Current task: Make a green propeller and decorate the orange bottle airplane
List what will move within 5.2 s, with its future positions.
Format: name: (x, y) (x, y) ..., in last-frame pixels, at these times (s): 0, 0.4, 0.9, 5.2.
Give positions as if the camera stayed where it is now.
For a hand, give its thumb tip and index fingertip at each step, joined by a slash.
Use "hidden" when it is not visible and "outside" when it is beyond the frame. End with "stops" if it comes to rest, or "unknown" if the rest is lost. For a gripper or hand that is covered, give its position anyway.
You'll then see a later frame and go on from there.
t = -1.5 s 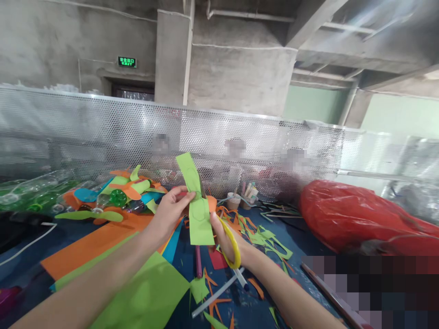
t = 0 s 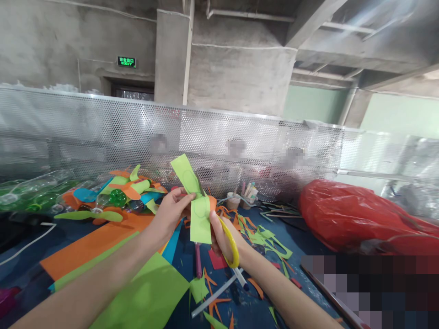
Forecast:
green paper strip with propeller outline: (196, 197) (196, 197) (195, 203) (196, 217)

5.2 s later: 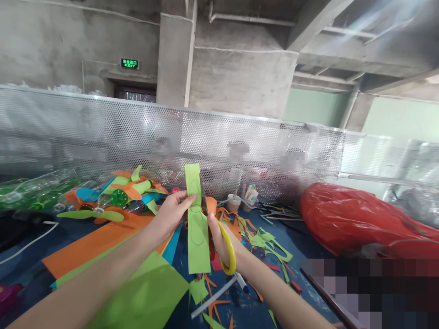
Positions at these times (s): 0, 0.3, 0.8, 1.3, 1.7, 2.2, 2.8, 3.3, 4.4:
green paper strip with propeller outline: (197, 218) (197, 217) (197, 219) (196, 219) (196, 219) (196, 219) (190, 215) (189, 214) (169, 218)
left hand: (204, 196)/(204, 199) (203, 196)/(204, 199) (203, 196)/(204, 199) (205, 197)/(204, 200) (204, 197)/(203, 199) (202, 194)/(202, 199) (199, 191)/(199, 198) (196, 190)/(194, 199) (196, 193)/(195, 202)

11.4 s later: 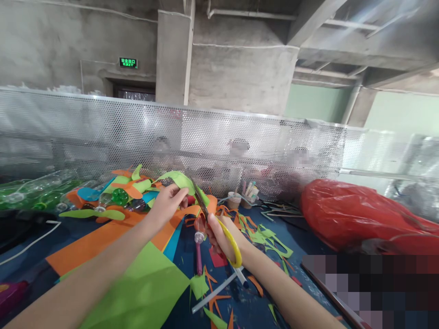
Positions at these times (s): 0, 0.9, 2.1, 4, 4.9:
left hand: (190, 187)/(190, 187) (189, 186)/(189, 190) (186, 183)/(179, 174) (195, 192)/(189, 186) (193, 191)/(190, 181)

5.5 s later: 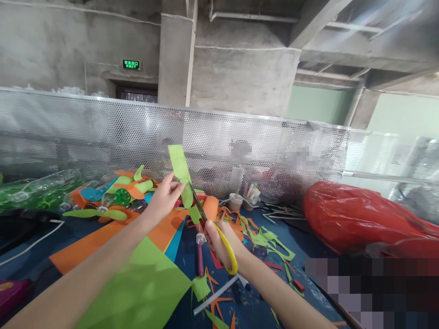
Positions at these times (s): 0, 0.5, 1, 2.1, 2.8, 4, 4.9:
green paper strip with propeller outline: (185, 183) (184, 182) (187, 186) (192, 187) (192, 188) (195, 183) (194, 184)
left hand: (188, 184)/(186, 174) (187, 183)/(185, 172) (189, 186)/(188, 179) (194, 189)/(193, 184) (194, 189)/(192, 187) (203, 189)/(200, 188) (206, 192)/(202, 194)
right hand: (203, 219)/(211, 242) (202, 218)/(211, 241) (203, 219)/(207, 251) (205, 215)/(209, 243) (206, 216)/(208, 241) (210, 214)/(203, 241) unknown

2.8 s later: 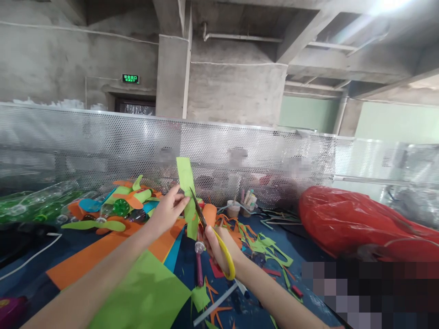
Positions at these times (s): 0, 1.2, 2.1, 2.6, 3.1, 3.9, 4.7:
left hand: (191, 197)/(189, 195) (199, 197)/(197, 196) (202, 200)/(199, 202) (200, 198)/(199, 197) (199, 197)/(198, 197) (193, 191)/(191, 197) (199, 198)/(196, 201)

